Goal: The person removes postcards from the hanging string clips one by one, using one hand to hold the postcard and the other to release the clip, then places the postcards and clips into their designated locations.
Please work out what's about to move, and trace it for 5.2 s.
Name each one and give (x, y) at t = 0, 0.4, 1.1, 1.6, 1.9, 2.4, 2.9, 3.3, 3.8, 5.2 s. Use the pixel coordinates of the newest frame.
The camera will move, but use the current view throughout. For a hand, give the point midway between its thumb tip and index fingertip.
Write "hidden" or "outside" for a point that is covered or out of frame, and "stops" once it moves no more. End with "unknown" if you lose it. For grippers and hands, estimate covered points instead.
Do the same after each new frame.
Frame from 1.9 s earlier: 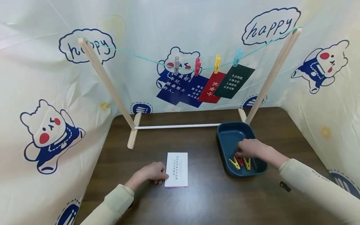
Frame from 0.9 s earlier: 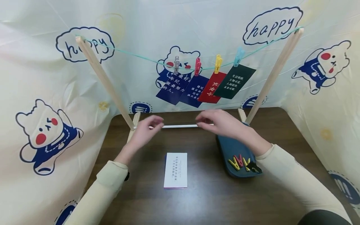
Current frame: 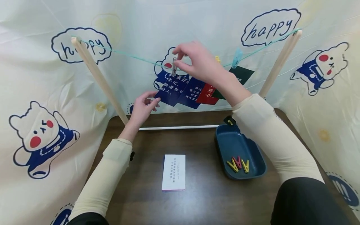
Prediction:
navy postcard with large text: (172, 89) (174, 90) (173, 89) (169, 88) (168, 89) (164, 92) (161, 96) (157, 100) (164, 118) (174, 168)
gray clothespin: (174, 66) (175, 66) (174, 67) (174, 65) (176, 65) (177, 61) (180, 62) (187, 69) (198, 87) (229, 140)
left hand: (153, 95) (153, 94) (152, 95) (148, 94) (147, 95) (142, 99) (140, 105) (138, 111) (146, 128) (157, 171)
right hand: (168, 60) (167, 60) (169, 65) (170, 63) (172, 62) (172, 57) (176, 60) (183, 69) (193, 88) (223, 143)

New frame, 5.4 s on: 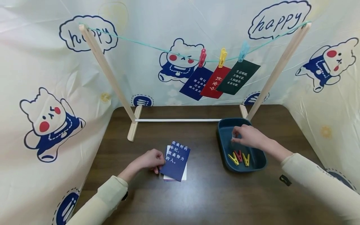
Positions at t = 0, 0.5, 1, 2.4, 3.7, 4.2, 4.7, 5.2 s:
gray clothespin: (234, 136) (240, 156) (240, 162) stops
left hand: (158, 164) (157, 169) (159, 169) (166, 146) (179, 86) (183, 87) stops
right hand: (227, 139) (234, 153) (235, 159) (227, 131) (200, 54) (196, 54) (199, 58) (201, 57)

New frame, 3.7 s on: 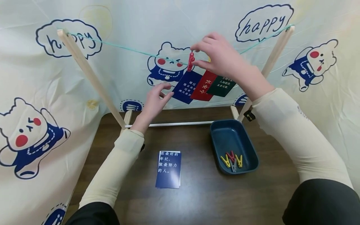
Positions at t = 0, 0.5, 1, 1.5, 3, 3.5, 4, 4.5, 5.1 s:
navy postcard with small text: (187, 87) (188, 87) (187, 88) (187, 88) (175, 100) (172, 112) (173, 128) (173, 145) (169, 162)
red clothespin: (191, 61) (191, 62) (191, 64) (192, 64) (199, 61) (207, 88) (213, 108) (220, 122) (227, 131)
left hand: (168, 89) (172, 91) (171, 93) (170, 93) (157, 108) (155, 120) (157, 135) (157, 151) (153, 166)
right hand: (188, 57) (184, 58) (187, 62) (189, 60) (198, 59) (206, 88) (210, 110) (217, 124) (221, 133)

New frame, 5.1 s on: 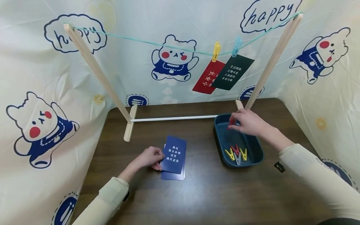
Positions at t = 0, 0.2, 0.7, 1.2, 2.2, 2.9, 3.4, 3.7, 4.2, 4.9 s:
navy postcard with small text: (174, 155) (173, 158) (173, 161) (174, 162) stops
red clothespin: (231, 124) (233, 132) (232, 150) (229, 154) stops
left hand: (158, 159) (157, 163) (156, 166) (156, 168) (156, 161) (174, 122) (185, 100) (191, 88) (195, 86) (193, 86)
right hand: (225, 127) (227, 134) (226, 149) (224, 153) (223, 148) (219, 113) (219, 76) (215, 49) (212, 46) (214, 50)

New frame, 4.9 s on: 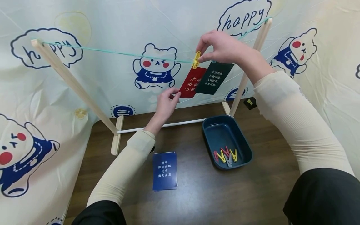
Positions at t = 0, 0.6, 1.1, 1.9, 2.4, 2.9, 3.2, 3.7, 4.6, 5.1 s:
red postcard: (192, 83) (191, 83) (189, 85) (183, 94) (177, 105) (172, 117) (170, 129) (164, 149) (163, 169) (163, 171)
yellow clothespin: (196, 60) (197, 56) (197, 52) (199, 47) (198, 51) (200, 86) (205, 108) (212, 129) (221, 152) (222, 158)
left hand: (177, 92) (175, 92) (174, 94) (166, 104) (161, 116) (157, 129) (154, 139) (150, 155) (147, 178) (148, 182)
right hand: (193, 56) (196, 52) (196, 48) (199, 44) (198, 49) (199, 86) (203, 109) (209, 131) (216, 151) (217, 157)

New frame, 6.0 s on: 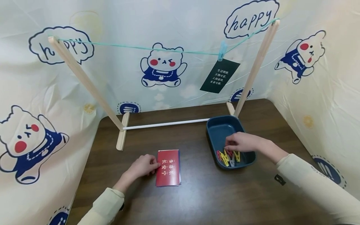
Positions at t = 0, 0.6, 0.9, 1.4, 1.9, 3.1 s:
left hand: (152, 168) (163, 144) (173, 128) (187, 102) (196, 86) (205, 88)
right hand: (222, 150) (222, 141) (224, 128) (225, 98) (220, 45) (217, 49)

